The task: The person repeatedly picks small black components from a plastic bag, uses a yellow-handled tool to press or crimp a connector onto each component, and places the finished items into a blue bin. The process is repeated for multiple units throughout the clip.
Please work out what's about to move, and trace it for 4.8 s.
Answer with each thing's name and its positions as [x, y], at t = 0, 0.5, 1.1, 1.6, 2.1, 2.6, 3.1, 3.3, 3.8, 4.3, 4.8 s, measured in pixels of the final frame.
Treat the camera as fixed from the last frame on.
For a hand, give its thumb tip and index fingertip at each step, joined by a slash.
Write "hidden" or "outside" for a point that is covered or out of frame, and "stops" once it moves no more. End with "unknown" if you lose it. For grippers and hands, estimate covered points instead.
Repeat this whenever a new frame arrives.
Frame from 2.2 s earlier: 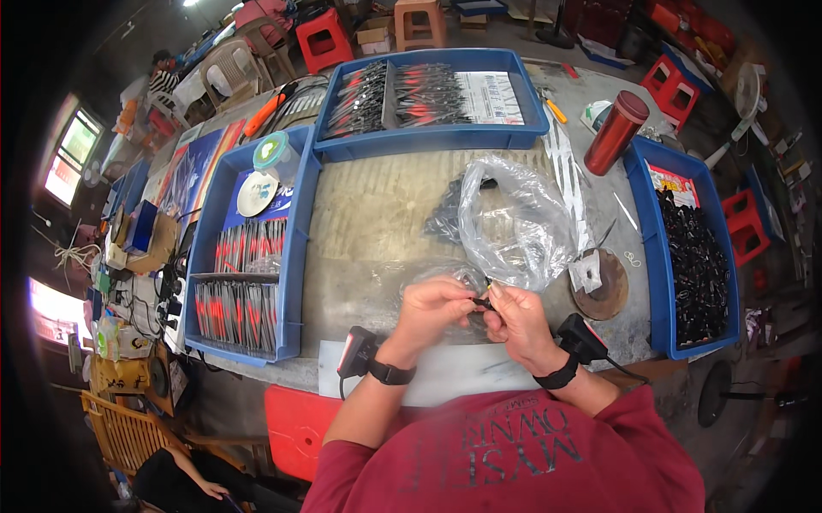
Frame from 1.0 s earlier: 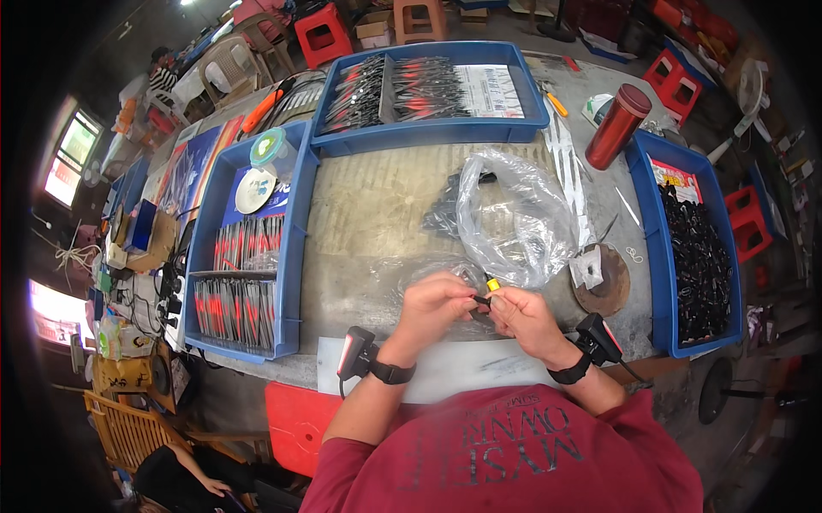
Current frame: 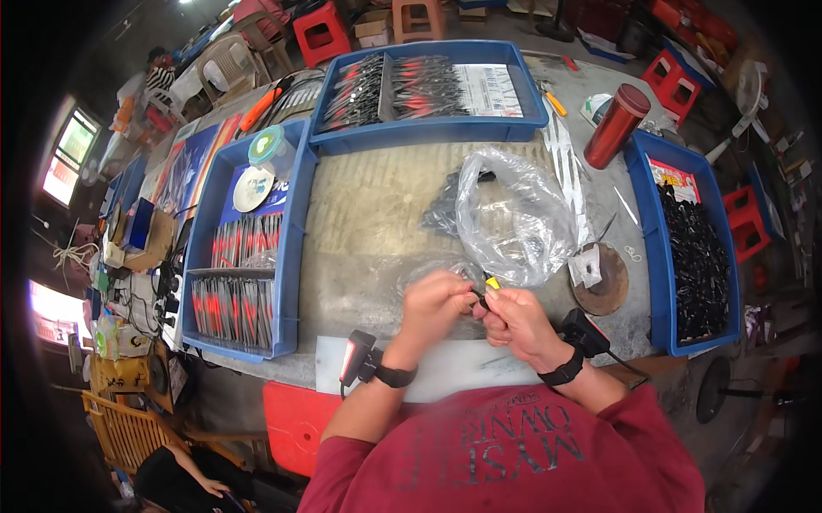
left hand: [467, 295]/[469, 291] [467, 295]/[470, 292] [464, 316]/[466, 310] [470, 298]/[471, 292] [468, 299]/[473, 291] [471, 299]/[478, 295] [471, 302]/[478, 297] [472, 297]/[478, 294] [468, 290]/[475, 289] [472, 296]/[481, 283] [463, 292]/[468, 287]
right hand: [488, 291]/[480, 314] [489, 291]/[481, 312] [482, 309]/[487, 323] [488, 296]/[487, 309] [488, 298]/[487, 308] [494, 303]/[491, 298] [490, 305]/[491, 297] [487, 297]/[481, 313] [487, 303]/[485, 289] [489, 303]/[482, 302] [492, 302]/[483, 298]

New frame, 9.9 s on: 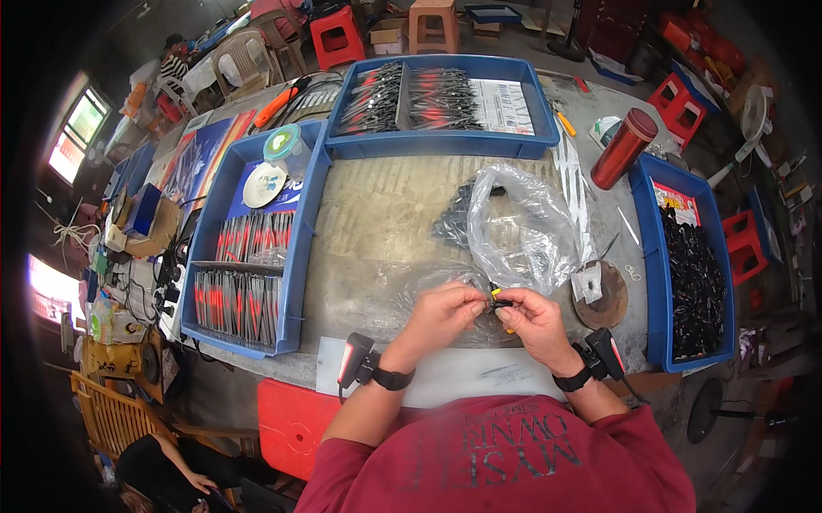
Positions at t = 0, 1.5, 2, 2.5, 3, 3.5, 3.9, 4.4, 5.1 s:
right hand: [498, 314]/[495, 297] [499, 300]/[491, 292] [498, 298]/[491, 293] [505, 289]/[497, 287] [493, 309]/[495, 298] stops

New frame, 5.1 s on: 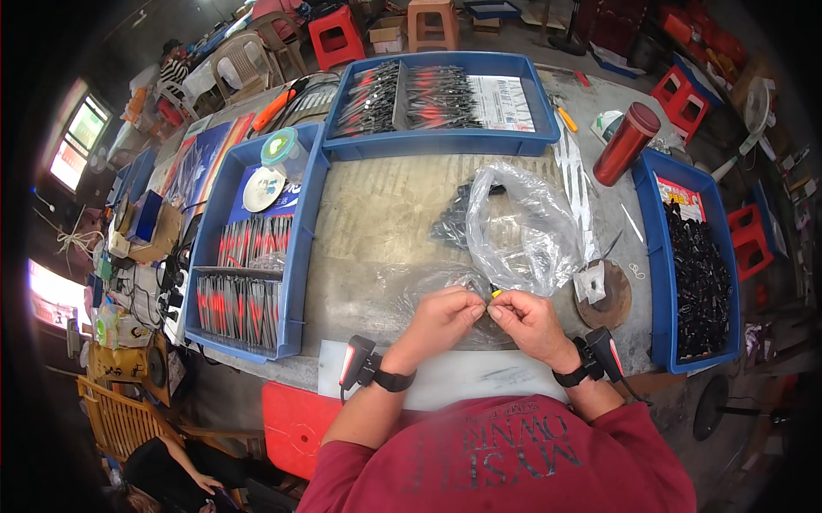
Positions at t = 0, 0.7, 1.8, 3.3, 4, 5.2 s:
small black plastic component: [491, 305] [489, 304] [498, 306] [500, 307] [508, 312] hidden
right hand: [493, 311]/[494, 308] [492, 311]/[492, 309] [495, 316]/[492, 299] [499, 317]/[494, 299] [508, 318]/[502, 306] [667, 235]/[669, 223]

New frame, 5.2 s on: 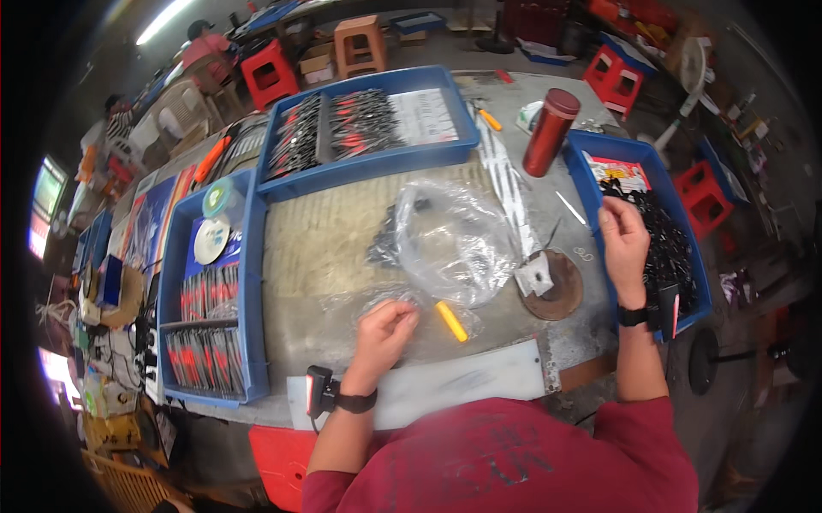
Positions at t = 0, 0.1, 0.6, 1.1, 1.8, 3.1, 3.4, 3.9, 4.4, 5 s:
small black plastic component: hidden hidden [424, 244] [428, 245] [452, 280] [538, 276] [540, 274] [436, 318] [433, 320] [430, 336]
left hand: [414, 318]/[414, 314] [410, 314]/[411, 310] [400, 310]/[401, 305] [416, 315]/[416, 314] [411, 307]/[411, 309] [415, 316]/[413, 316] [419, 319]/[417, 320] [421, 324]/[422, 320] [422, 326]/[423, 322] [423, 336]/[424, 334]
right hand: [604, 212]/[605, 200] [548, 226]/[544, 216] [427, 251]/[417, 239] [430, 245]/[423, 242] [459, 290]/[450, 276] [546, 272]/[546, 271] [549, 267]/[548, 264] [445, 318]/[440, 310] [444, 320]/[439, 312] [439, 331]/[434, 326]

